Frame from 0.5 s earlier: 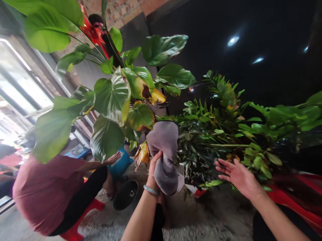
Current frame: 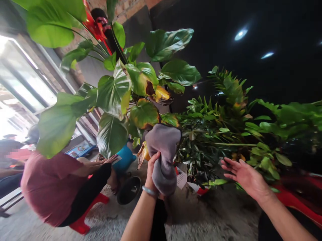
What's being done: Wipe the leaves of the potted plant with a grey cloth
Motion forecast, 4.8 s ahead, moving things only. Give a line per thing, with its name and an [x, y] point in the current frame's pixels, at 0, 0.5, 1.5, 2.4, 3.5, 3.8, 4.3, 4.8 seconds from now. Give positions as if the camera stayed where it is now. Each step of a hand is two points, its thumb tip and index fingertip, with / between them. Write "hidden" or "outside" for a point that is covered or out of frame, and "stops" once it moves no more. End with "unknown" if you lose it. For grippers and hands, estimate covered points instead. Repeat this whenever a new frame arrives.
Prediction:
grey cloth: [164, 155] [166, 163] [185, 179] [213, 166] [217, 196] [189, 142] [190, 152] [209, 180]
left hand: [163, 151]/[164, 151] [164, 159]/[165, 160] [182, 171]/[182, 170] [215, 159]/[214, 154] [215, 196]/[212, 188] [191, 146]/[190, 142] [190, 154]/[190, 150] [203, 181]/[201, 174]

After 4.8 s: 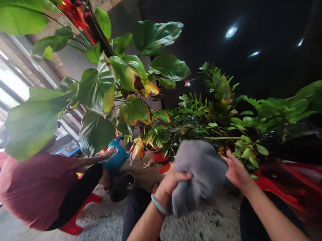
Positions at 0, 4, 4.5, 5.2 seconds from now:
grey cloth: [198, 173] [198, 135] [212, 155] [205, 135]
left hand: [191, 174]/[190, 168] [196, 132]/[192, 126] [210, 158]/[208, 151] [204, 143]/[200, 138]

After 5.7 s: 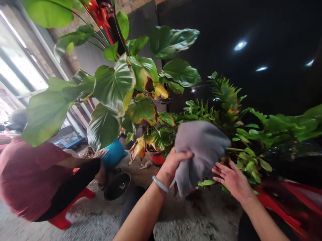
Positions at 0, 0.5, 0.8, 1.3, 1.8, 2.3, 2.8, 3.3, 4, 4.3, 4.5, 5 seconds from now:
grey cloth: [198, 151] [184, 161] [185, 182] [170, 164] [160, 144] [159, 153] [164, 175] [177, 185] [184, 160] [200, 170] [207, 153] [199, 174]
left hand: [194, 158]/[192, 152] [179, 164]/[181, 158] [183, 175]/[185, 173] [168, 161]/[168, 161] [158, 146]/[157, 145] [158, 155]/[157, 152] [162, 173]/[161, 174] [174, 182]/[172, 179] [182, 161]/[180, 156] [199, 163]/[198, 158] [202, 154]/[202, 147] [196, 169]/[196, 162]

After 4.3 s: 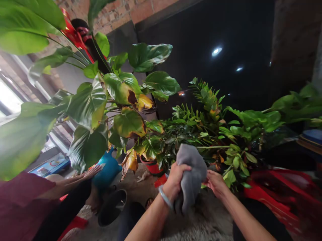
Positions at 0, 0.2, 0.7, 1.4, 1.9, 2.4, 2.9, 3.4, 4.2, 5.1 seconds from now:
grey cloth: [192, 174] [195, 156] [191, 179] [187, 147] [187, 152] [189, 171] [189, 175] [194, 193] [158, 157] [163, 192]
left hand: [190, 167]/[189, 162] [190, 158]/[190, 151] [188, 174]/[187, 167] [187, 151]/[185, 146] [185, 154]/[183, 149] [185, 175]/[186, 167] [188, 173]/[188, 167] [191, 189]/[191, 181] [156, 158]/[157, 158] [161, 187]/[159, 188]
right hand: [199, 173]/[204, 172] [200, 172]/[205, 172] [202, 168]/[203, 171] [214, 161]/[206, 164] [214, 160]/[205, 164] unknown

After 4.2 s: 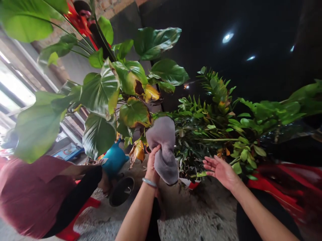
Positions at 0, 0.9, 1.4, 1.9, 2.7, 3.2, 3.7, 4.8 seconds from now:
grey cloth: [164, 147] [169, 180] [174, 188] [175, 177] [177, 161] [196, 169] hidden [210, 177]
left hand: [163, 148]/[163, 149] [167, 175]/[166, 175] [170, 179]/[171, 178] unknown
right hand: [211, 156]/[207, 157] [216, 158]/[209, 158] [214, 159]/[208, 157] [213, 158]/[208, 158] [216, 157]/[210, 157] [218, 153]/[211, 157] [218, 155]/[211, 156] [223, 155]/[213, 154]

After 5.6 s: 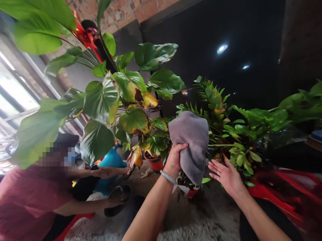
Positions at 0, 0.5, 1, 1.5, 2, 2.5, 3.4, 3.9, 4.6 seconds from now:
grey cloth: [191, 143] [191, 155] [184, 167] [177, 180] [182, 186] [184, 170] [189, 140] [200, 152] [190, 148]
left hand: [189, 149]/[187, 143] [187, 160]/[187, 152] [177, 173]/[178, 165] [171, 181]/[174, 173] [175, 186]/[177, 177] unknown

